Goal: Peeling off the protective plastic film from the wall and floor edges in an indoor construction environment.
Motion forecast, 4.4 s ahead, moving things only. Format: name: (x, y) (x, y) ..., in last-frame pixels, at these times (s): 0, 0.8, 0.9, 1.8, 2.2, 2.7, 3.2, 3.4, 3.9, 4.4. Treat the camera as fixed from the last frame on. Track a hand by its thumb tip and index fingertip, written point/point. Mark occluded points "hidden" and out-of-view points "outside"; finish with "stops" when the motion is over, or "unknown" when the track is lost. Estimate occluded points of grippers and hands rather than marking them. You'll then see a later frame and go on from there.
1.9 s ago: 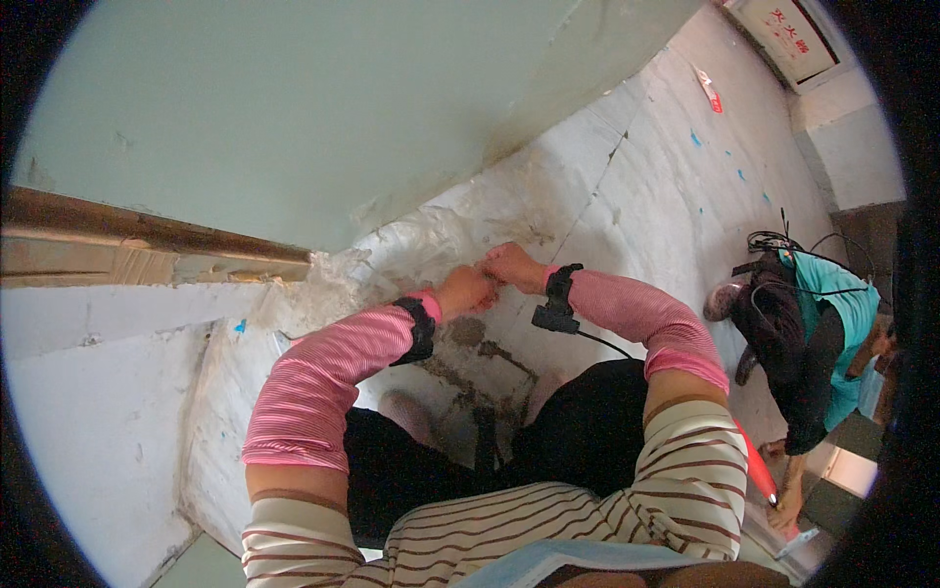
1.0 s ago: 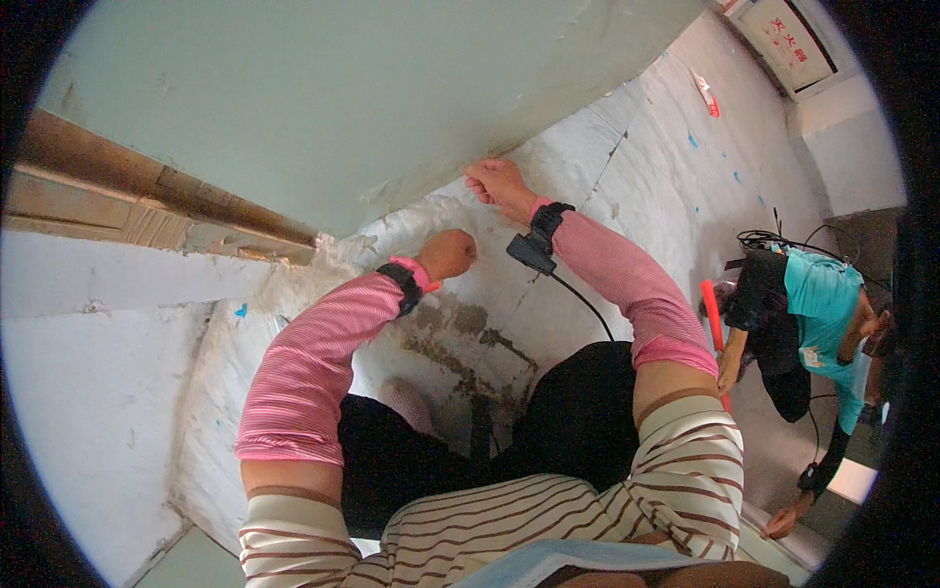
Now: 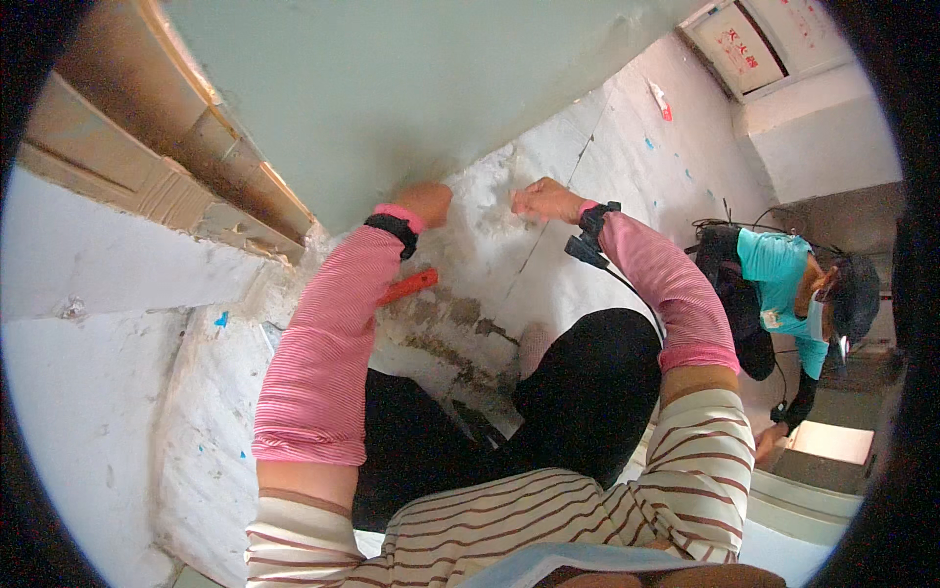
clear protective plastic film: (495, 210) (430, 231) (430, 231) (439, 234) (439, 231) (424, 233) (439, 228) (430, 229) (438, 231) (449, 228)
left hand: (432, 212)/(434, 209) (383, 277)/(388, 272) (406, 266)/(412, 259) (428, 238)/(431, 243) (427, 238)/(433, 243) (415, 233)/(423, 232) (432, 221)/(438, 222) (418, 226)/(423, 226) (431, 220)/(435, 223) (445, 215)/(448, 219)
right hand: (516, 200)/(517, 207) (450, 172)/(450, 183) (454, 173)/(452, 180) (458, 191)/(458, 203) (448, 182)/(446, 191) (437, 181)/(435, 190) (449, 189)/(449, 196) (447, 181)/(444, 189) (444, 187)/(444, 195) (446, 193)/(447, 196)

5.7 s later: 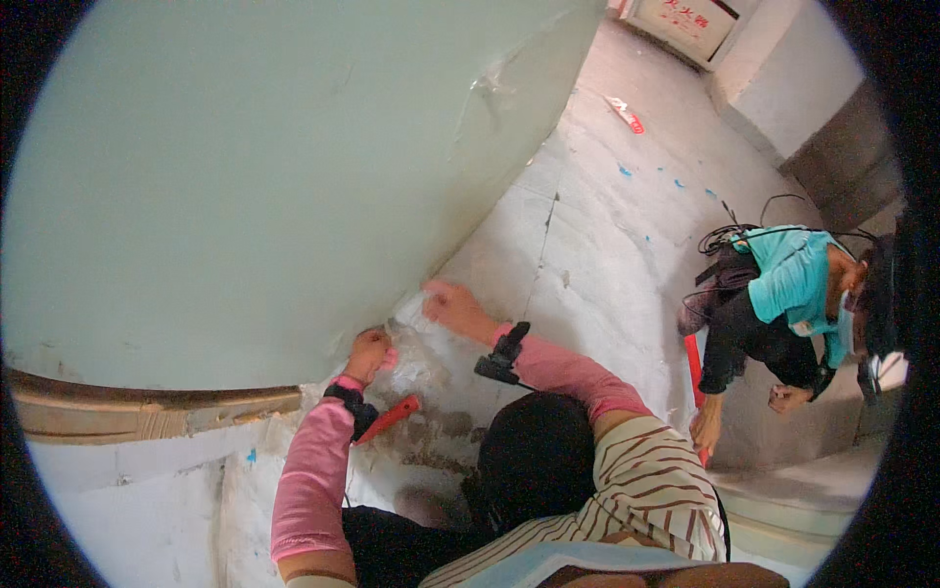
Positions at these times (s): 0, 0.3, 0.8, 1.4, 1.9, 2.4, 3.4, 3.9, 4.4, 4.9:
clear protective plastic film: (407, 345) (391, 363) (415, 349) (406, 358) (381, 357) (377, 353) (386, 365) (386, 368) (388, 366) (396, 373)
left hand: (387, 339)/(392, 341) (376, 348)/(385, 346) (398, 348)/(403, 353) (418, 377)/(418, 376) (423, 396)/(422, 398) (428, 394)/(413, 395) (381, 388)/(381, 387) stops
right hand: (429, 305)/(423, 289) (487, 76)/(483, 41) (417, 320)/(423, 327) (399, 348)/(399, 346) (383, 332)/(384, 332) (379, 332)/(381, 338) (373, 342)/(377, 349) (370, 344)/(373, 349) (367, 346)/(369, 352) (398, 364)/(403, 372)

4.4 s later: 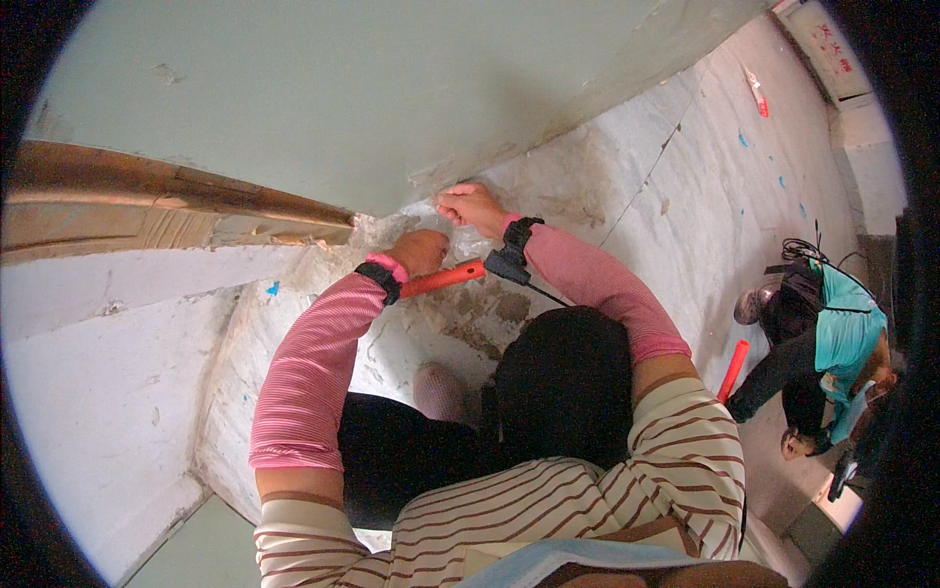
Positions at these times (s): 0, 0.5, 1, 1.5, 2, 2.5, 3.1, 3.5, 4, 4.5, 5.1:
clear protective plastic film: (449, 228) (457, 237) (464, 215) (451, 206) (457, 202) (471, 195) (468, 199) (474, 197) (484, 198) (473, 186) (476, 198)
left hand: (434, 260)/(434, 256) (429, 255)/(429, 252) (427, 260)/(427, 257) (428, 266)/(426, 261) (429, 268)/(424, 260) (432, 266)/(428, 261) (441, 278)/(429, 269) (446, 277)/(435, 268) (438, 276)/(430, 269) (440, 278)/(428, 269) (473, 190)/(478, 195)
right hand: (436, 199)/(435, 207) (464, 228)/(465, 238) (472, 183)/(469, 188) (466, 173)/(466, 180) (473, 169)/(471, 176) (480, 176)/(478, 174) (503, 165)/(495, 166) (486, 169)/(485, 172) (505, 173)/(508, 173) (501, 160)/(494, 168) (489, 187)/(490, 200)

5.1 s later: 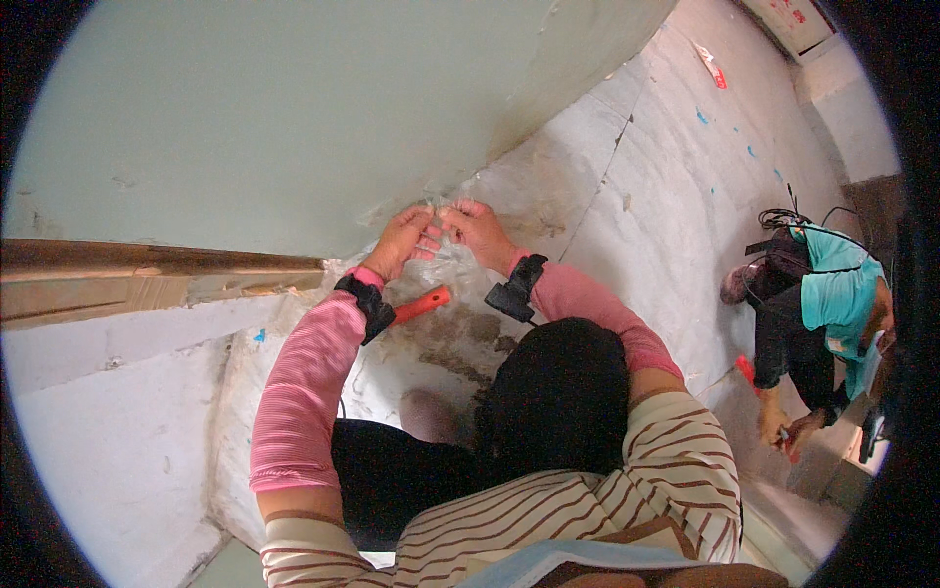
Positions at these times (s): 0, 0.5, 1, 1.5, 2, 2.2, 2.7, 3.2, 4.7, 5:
clear protective plastic film: (438, 223) (461, 237) (454, 222) (461, 229) (438, 198) (442, 195) (444, 200) (437, 199) (430, 209) (430, 216)
left hand: (433, 215)/(440, 219) (438, 254)/(441, 259) (436, 273)/(439, 275) (433, 275)/(436, 277) (430, 282)/(431, 281) (432, 287)/(432, 285) (434, 290)/(432, 285) (437, 294)/(432, 288) (430, 195)/(436, 202) (426, 213)/(432, 223)
right hand: (447, 210)/(450, 223) (467, 209)/(464, 207) (462, 175)/(458, 184) (471, 201)/(472, 210) (450, 172)/(455, 172) (449, 169)/(455, 169) (452, 180)/(463, 179) (444, 173)/(454, 173) (437, 211)/(440, 220) (441, 219)/(440, 230)

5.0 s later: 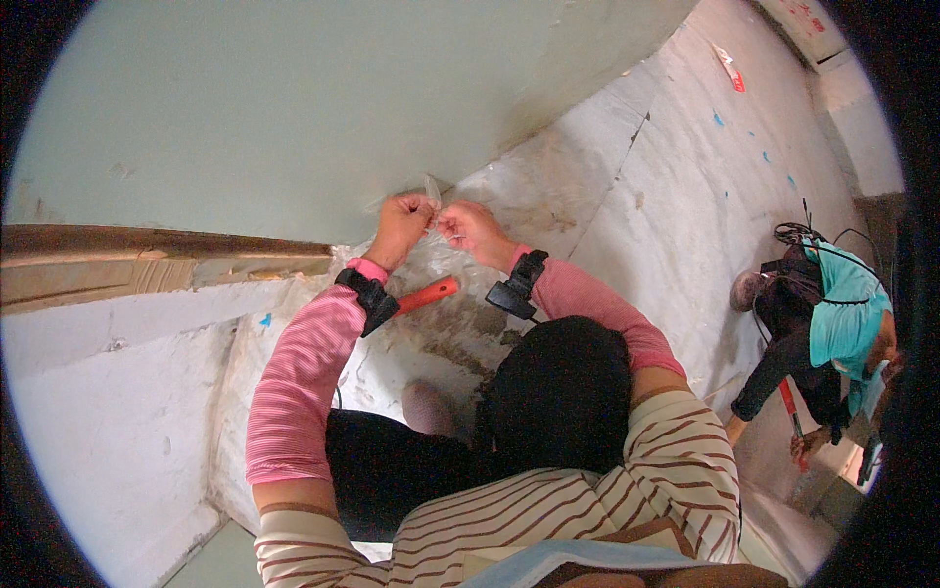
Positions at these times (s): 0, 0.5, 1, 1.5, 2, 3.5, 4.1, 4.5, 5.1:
clear protective plastic film: (433, 204) (434, 243) (426, 219) (417, 216) (412, 217) (411, 224) (405, 230) (433, 264) (420, 219)
left hand: (430, 202)/(435, 212) (430, 255)/(431, 263) (425, 251)/(428, 253) (409, 235)/(418, 231) (410, 219)/(408, 230) (392, 201)/(400, 212) (397, 221)/(404, 234) (434, 270)/(434, 280) (411, 229)/(416, 228)
right hand: (445, 208)/(443, 219) (429, 222)/(429, 225) (427, 183)/(436, 183) (427, 202)/(436, 202) (421, 251)/(425, 246) (422, 230)/(423, 235) (400, 212)/(398, 220) (418, 232)/(421, 239) (419, 207)/(423, 215)

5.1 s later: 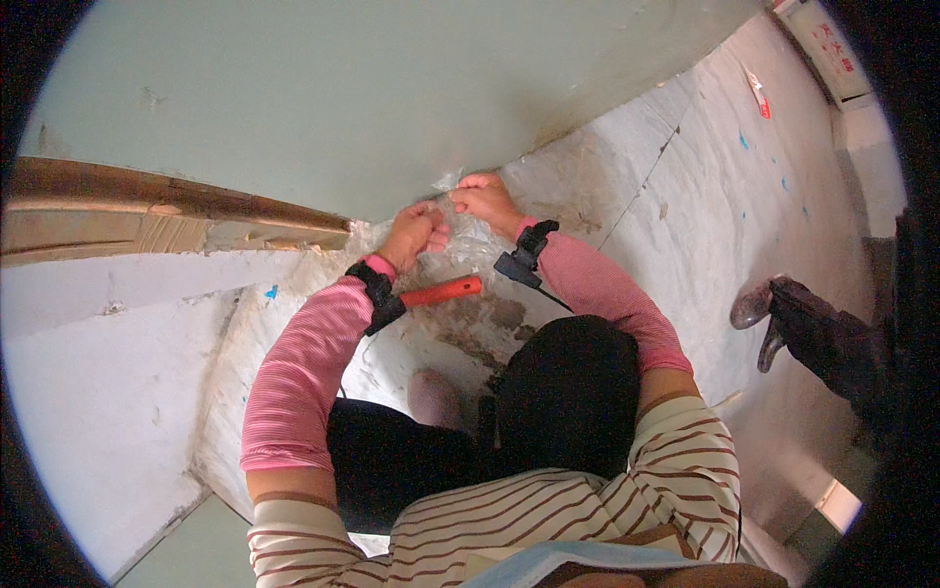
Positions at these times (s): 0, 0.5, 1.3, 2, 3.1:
clear protective plastic film: (451, 206) (461, 218) (454, 228) (443, 240) (444, 239)
left hand: (440, 215)/(445, 215) (453, 213)/(454, 213) (448, 236)/(451, 233) (433, 252)/(437, 251) (421, 261)/(426, 259)
right hand: (452, 193)/(454, 202) (470, 220)/(471, 228) (444, 187)/(443, 196) (439, 211)/(438, 212) (441, 199)/(437, 204)

